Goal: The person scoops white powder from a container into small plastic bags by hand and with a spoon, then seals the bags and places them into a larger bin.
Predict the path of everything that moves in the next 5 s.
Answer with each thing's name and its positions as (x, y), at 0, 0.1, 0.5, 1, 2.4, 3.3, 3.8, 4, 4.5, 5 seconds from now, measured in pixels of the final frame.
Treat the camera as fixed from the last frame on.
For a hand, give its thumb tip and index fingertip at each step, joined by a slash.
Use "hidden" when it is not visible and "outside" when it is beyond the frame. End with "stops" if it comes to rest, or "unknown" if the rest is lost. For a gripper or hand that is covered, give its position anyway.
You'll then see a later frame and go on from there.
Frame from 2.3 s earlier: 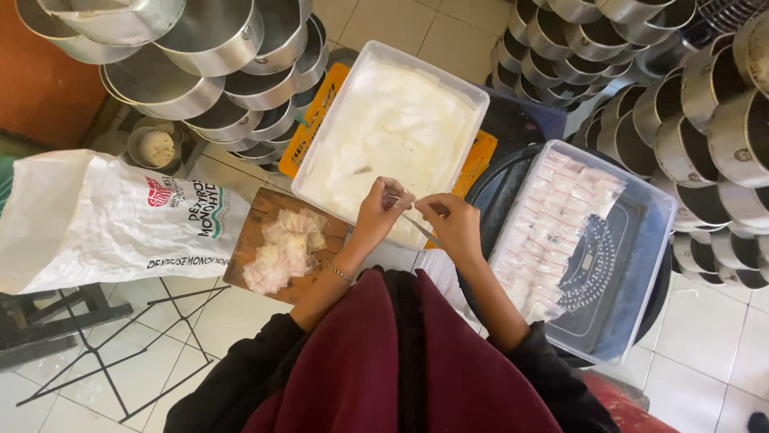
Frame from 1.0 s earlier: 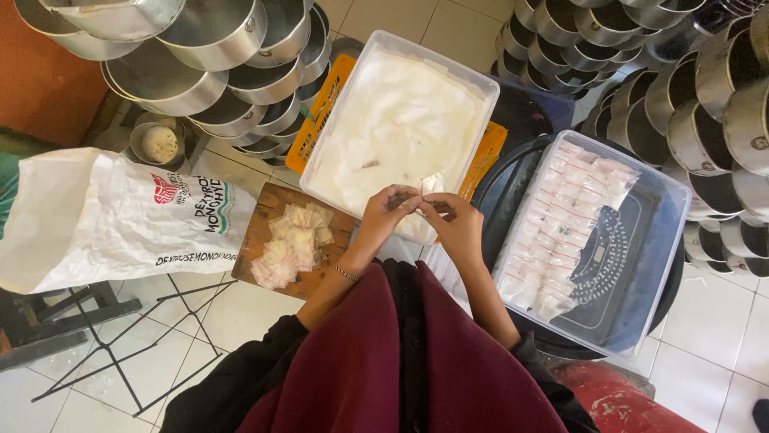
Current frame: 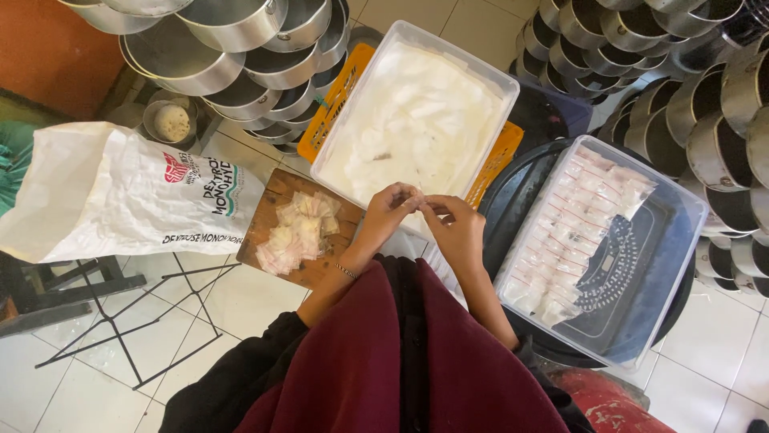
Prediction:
metal spoon: hidden hidden hidden hidden hidden (430, 210) (421, 196) (415, 187) (430, 147) (406, 145)
small clear zip bag: (421, 201) (421, 200) (422, 199) (423, 202) (424, 201) (397, 194) (361, 185) (356, 186) (339, 183) (337, 178)
left hand: (421, 198)/(420, 195) (421, 199)/(421, 196) (422, 199)/(423, 198) (420, 205)/(421, 202) (438, 213)/(436, 183) (410, 197)/(407, 174) (380, 186)/(364, 165) (373, 189)/(360, 170) (356, 184)/(343, 166) (354, 180)/(341, 157)
right hand: (425, 209)/(427, 200) (426, 209)/(428, 199) (426, 209)/(429, 201) (432, 208)/(429, 205) (440, 203)/(448, 205) (448, 225)/(464, 213) (436, 205)/(440, 195) (439, 185)/(436, 178) (458, 149)/(448, 149) (436, 142)/(425, 142)

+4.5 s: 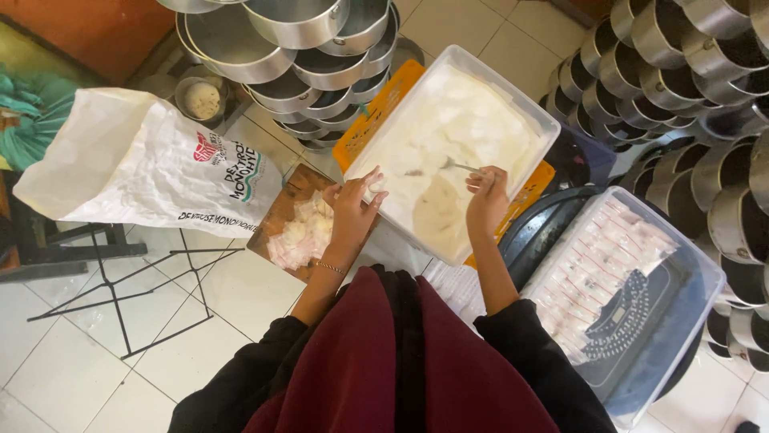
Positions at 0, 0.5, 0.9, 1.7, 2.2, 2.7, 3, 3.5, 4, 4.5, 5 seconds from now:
metal spoon: (465, 167) (440, 161) (463, 164) (455, 169) (437, 171) (433, 169) (461, 166) (418, 170) (452, 173) (465, 171) (461, 172)
small clear zip bag: (374, 189) (373, 184) (385, 175) (409, 181) (416, 183) (404, 186) (385, 186) (364, 183) (380, 183) (397, 184) (392, 186)
left hand: (390, 192)/(381, 173) (389, 188)/(380, 164) (401, 182)/(394, 157) (420, 190)/(418, 162) (422, 191)/(421, 165) (412, 193)/(410, 172) (400, 191)/(392, 169) (382, 186)/(369, 162) (395, 188)/(386, 163) (407, 192)/(404, 168) (403, 194)/(399, 172)
right hand: (493, 173)/(483, 171) (470, 162)/(459, 161) (500, 166)/(488, 165) (506, 152)/(492, 159) (455, 144)/(451, 156) (456, 148)/(453, 156) (500, 154)/(490, 158) (448, 170)/(439, 169) (498, 168)/(486, 170) (520, 166)/(507, 169) (517, 165)/(504, 169)

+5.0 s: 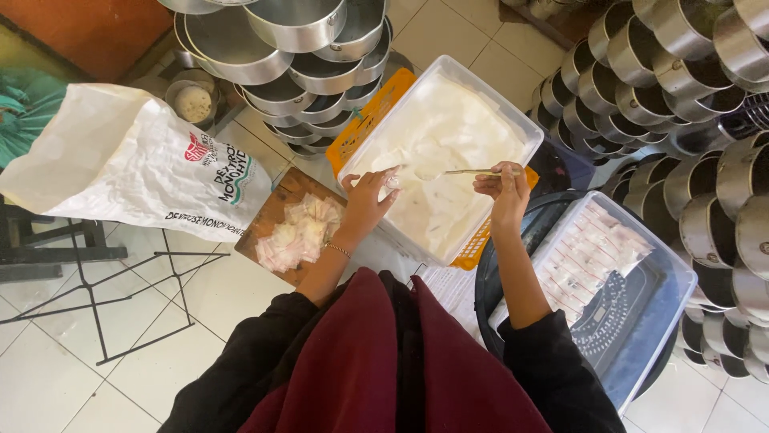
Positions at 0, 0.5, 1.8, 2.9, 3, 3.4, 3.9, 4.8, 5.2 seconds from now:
metal spoon: (457, 172) (442, 170) hidden (437, 250) stops
small clear zip bag: (390, 183) (396, 181) (396, 180) (429, 196) (434, 200) (437, 199) stops
left hand: (401, 191)/(398, 169) (405, 190)/(401, 166) (409, 188)/(404, 159) (435, 197)/(432, 175) (430, 193)/(431, 184) (432, 186)/(434, 182) (439, 188)/(437, 181) (442, 197)/(442, 191) (438, 190)/(436, 185)
right hand: (511, 166)/(498, 169) (492, 151)/(481, 159) (456, 233)/(451, 223) (440, 199)/(443, 197) (449, 199)/(451, 197) stops

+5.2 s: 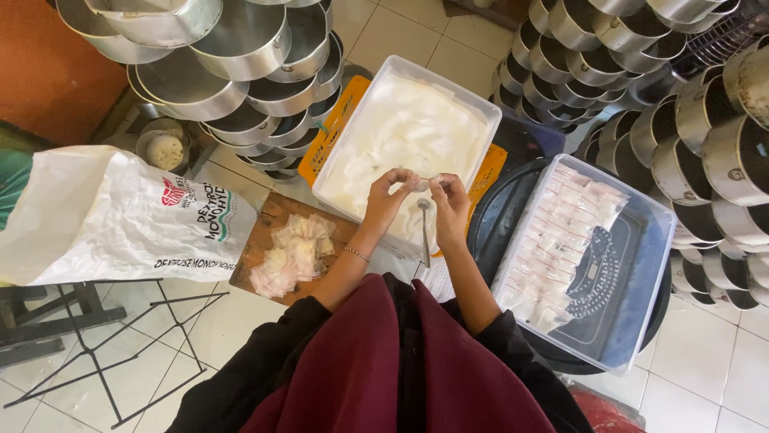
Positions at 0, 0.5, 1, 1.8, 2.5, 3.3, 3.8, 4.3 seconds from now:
small clear zip bag: (422, 185) (419, 189) (423, 189) (479, 206) (562, 252) (593, 221) (590, 212) hidden
left hand: (419, 179)/(417, 176) (416, 182)/(412, 181) (419, 181)/(415, 181) (487, 200)/(483, 198) (561, 241)/(555, 235) (587, 234)/(598, 224) (583, 242)/(592, 223) (574, 187)/(576, 161)
right hand: (431, 180)/(433, 180) (427, 183)/(430, 185) (434, 182)/(429, 185) (486, 207)/(490, 207) (576, 254)/(573, 255) (599, 222)/(596, 222) (592, 217)/(602, 213) (583, 144)/(594, 130)

